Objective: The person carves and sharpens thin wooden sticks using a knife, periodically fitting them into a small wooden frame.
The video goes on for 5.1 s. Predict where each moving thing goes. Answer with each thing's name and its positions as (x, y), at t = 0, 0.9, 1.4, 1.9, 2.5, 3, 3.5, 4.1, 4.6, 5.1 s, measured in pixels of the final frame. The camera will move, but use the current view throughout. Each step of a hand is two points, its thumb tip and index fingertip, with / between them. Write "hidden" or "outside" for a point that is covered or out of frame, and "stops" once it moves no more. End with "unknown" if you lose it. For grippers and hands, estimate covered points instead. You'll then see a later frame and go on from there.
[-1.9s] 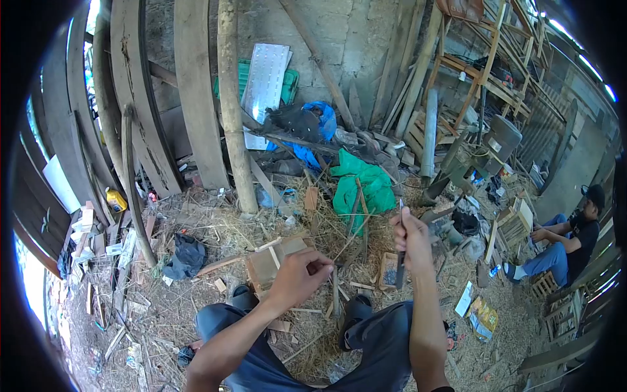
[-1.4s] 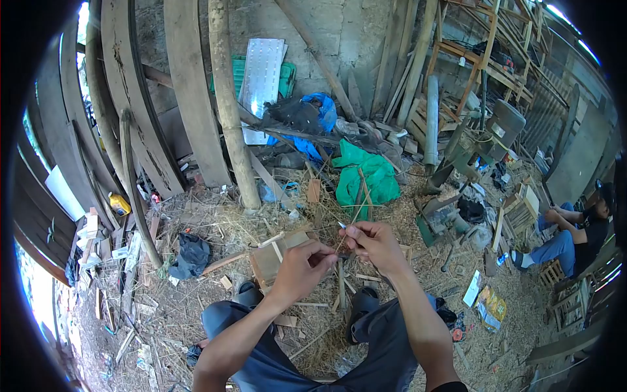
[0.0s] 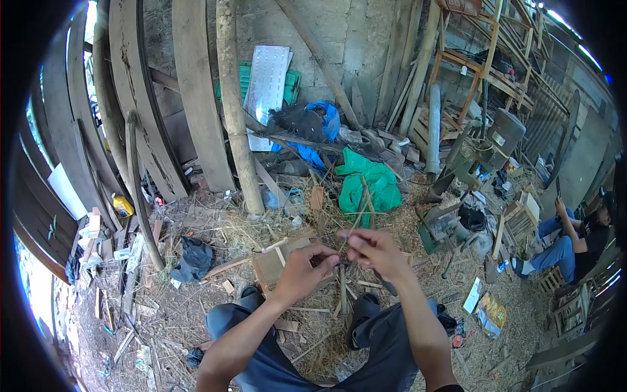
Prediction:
dark metal carving knife: (370, 264) (359, 255) (370, 251) (377, 243) (384, 252) (389, 256) (388, 256) (385, 257) (385, 256) (373, 237)
thin wooden stick: (353, 229) (349, 210) (356, 214) (371, 208) (397, 215) (403, 228) (404, 234) (402, 232) (401, 230) (376, 207)
small H-shaped wooden frame: (280, 256) (280, 256) (282, 254) (301, 241) (341, 242) (338, 250) (337, 251) (335, 248) (338, 244) (328, 248)
left hand: (335, 259)/(335, 257) (330, 243)/(328, 245) (296, 261)/(275, 252) (302, 249)/(295, 248) (337, 242)/(337, 231) (344, 269)/(345, 251) (344, 272)/(344, 252) (343, 269)/(344, 253) (342, 259)/(343, 248) (327, 224)/(328, 229)
right hand: (357, 233)/(347, 235) (338, 230)/(336, 233) (352, 222)/(350, 226) (359, 215)/(357, 222) (383, 218)/(377, 219) (382, 234)/(380, 233) (377, 240)/(378, 239) (375, 239)/(376, 238) (365, 242)/(372, 235) (365, 215)/(364, 218)

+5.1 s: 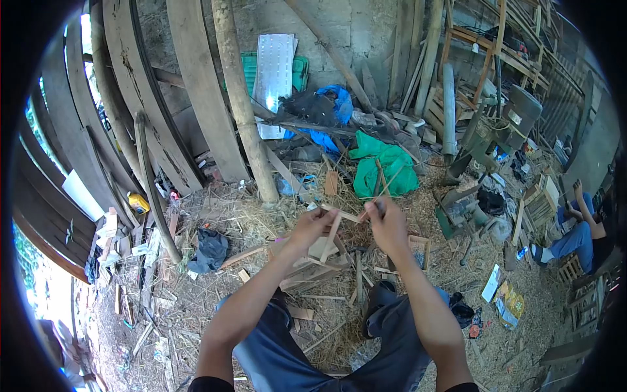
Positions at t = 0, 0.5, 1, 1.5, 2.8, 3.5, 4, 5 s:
dark metal carving knife: (382, 223) (346, 241) (360, 225) (372, 220) (374, 235) (381, 230) (376, 232) (358, 238)
thin wooden stick: (384, 191) (336, 213) (310, 203) (333, 209) (363, 208) (365, 206) (369, 205) (362, 202)
small H-shaped wooden frame: (331, 236) (309, 241) (298, 236) stops
left hand: (334, 211)/(336, 216) (300, 222)/(304, 227) (290, 179)/(290, 168) (316, 214)/(315, 210) (343, 225)/(344, 228) (348, 227)/(347, 229) (344, 226)/(344, 229) (337, 221)/(339, 225)
right hand: (373, 200)/(372, 204) (330, 233)/(333, 238) (332, 218)/(337, 218) (353, 210)/(354, 198) (363, 214)/(355, 214) (374, 206)/(370, 207) (369, 210)/(362, 207) (349, 219)/(343, 212)

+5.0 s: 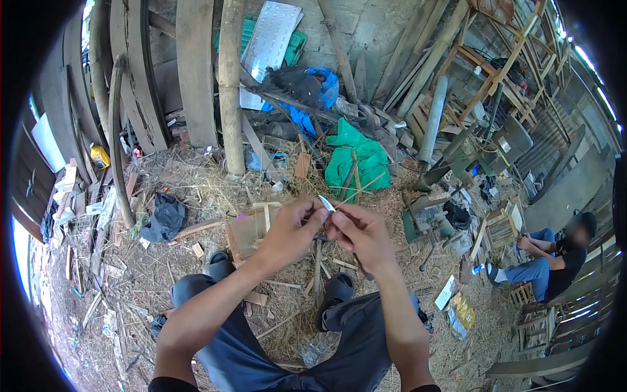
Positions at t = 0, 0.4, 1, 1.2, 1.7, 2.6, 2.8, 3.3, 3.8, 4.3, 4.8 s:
dark metal carving knife: (346, 233) (366, 235) (349, 245) (353, 242) (364, 239) (403, 229) (361, 239) (409, 224) (376, 236) (358, 243) (387, 234)
thin wooden stick: (357, 194) (357, 197) (352, 194) (353, 197) (352, 192) (343, 189) (351, 194) (354, 198) (360, 206) (356, 197) (353, 208)
left hand: (325, 210)/(325, 215) (330, 218)/(329, 222) (325, 212)/(324, 218) (328, 214)/(326, 217) (323, 212)/(321, 218) (318, 210)/(317, 217) (321, 211)/(322, 220) (326, 217)/(326, 229) (337, 217)/(336, 230) (330, 210)/(333, 224) (328, 220)/(325, 228)
right hand: (341, 210)/(333, 202) (362, 200)/(353, 200) (338, 217)/(333, 213) (345, 213)/(336, 210) (369, 201)/(358, 195) (415, 192)/(405, 189) (353, 206)/(339, 199) (419, 189)/(407, 186) (370, 197)/(355, 200) (345, 213)/(333, 217) (386, 192)/(375, 193)

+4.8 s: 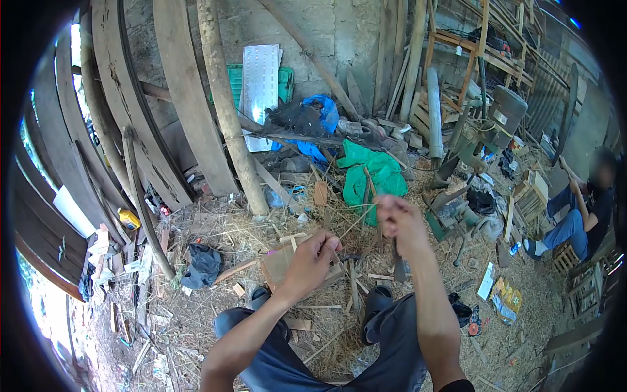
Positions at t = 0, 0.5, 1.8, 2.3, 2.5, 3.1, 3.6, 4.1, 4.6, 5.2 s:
dark metal carving knife: (392, 240) (363, 249) (378, 247) (395, 241) (379, 243) (380, 246) (398, 243) (364, 255) (376, 252) (391, 243)
thin wooden stick: (355, 224) (355, 213) (358, 222) (354, 218) (358, 221) (359, 219) (348, 213) (358, 214) (359, 220) (350, 210)
left hand: (334, 240)/(334, 247) (332, 235)/(331, 238) (338, 240)/(334, 243) (331, 240)/(333, 248) (338, 237)/(340, 245) (338, 242)/(339, 251) (332, 235)/(334, 239) (339, 238)/(338, 241) (340, 241)/(337, 239) (329, 235)/(324, 235)
right hand: (382, 202)/(373, 206) (346, 227)/(338, 231) (365, 216)/(355, 219) (387, 206)/(375, 207) (365, 215)/(354, 218) (363, 219)/(352, 221) (377, 211)/(371, 216) (345, 238)/(336, 231) (360, 227)/(350, 229) (374, 216)/(373, 211)

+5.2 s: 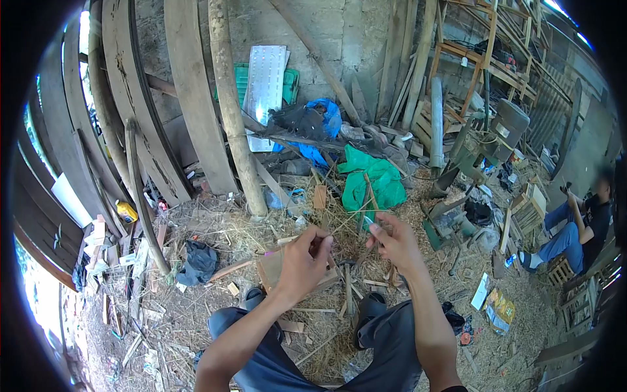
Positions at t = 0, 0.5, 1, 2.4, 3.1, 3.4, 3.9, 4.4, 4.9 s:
dark metal carving knife: (390, 250) (371, 261) (398, 243) (397, 248) (395, 246) (371, 260) (383, 256) (387, 252) (407, 248)
thin wooden stick: (352, 216) (359, 223) (356, 226) (343, 214) (360, 229) (356, 224) (361, 228) (365, 228) (343, 224)
left hand: (330, 240)/(325, 240) (338, 245)/(334, 247) (335, 245)/(332, 248) (323, 236)/(327, 242) (335, 248)/(331, 250) (334, 243)/(328, 244) (334, 248)/(329, 248) (342, 248)/(336, 248) (319, 241)/(314, 242)
right hand: (374, 223)/(373, 218) (355, 235)/(347, 237) (396, 207)/(386, 206) (393, 214)/(384, 208) (392, 209)/(382, 209) (360, 228)/(350, 228) (379, 222)/(366, 220) (376, 218)/(368, 222) (407, 206)/(398, 207)

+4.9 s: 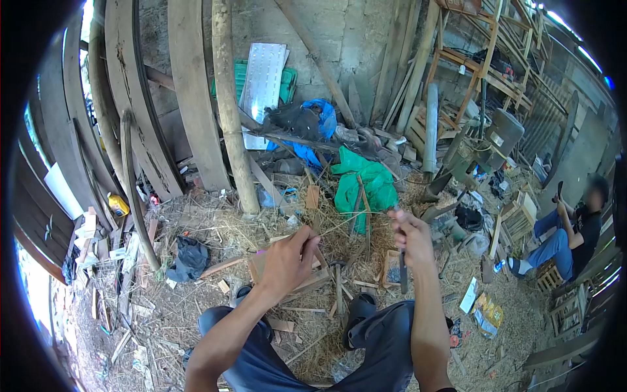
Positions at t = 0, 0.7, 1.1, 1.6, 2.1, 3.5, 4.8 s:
dark metal carving knife: (401, 250) (412, 240) (379, 252) (378, 253) (372, 260) (406, 240) (396, 242)
thin wooden stick: (341, 224) (353, 226) (359, 229) (360, 229) (358, 233) (355, 231) (352, 230)
left hand: (317, 241)/(312, 242) (327, 242)/(323, 243) (333, 243)/(328, 246) (337, 249)/(331, 250) (341, 251)/(343, 245) stops
right hand: (402, 210)/(393, 210) (419, 201)/(409, 201) (372, 221)/(362, 220) (370, 223)/(359, 224) (360, 236)/(349, 235) (405, 206)/(396, 208) (398, 207)/(389, 204)

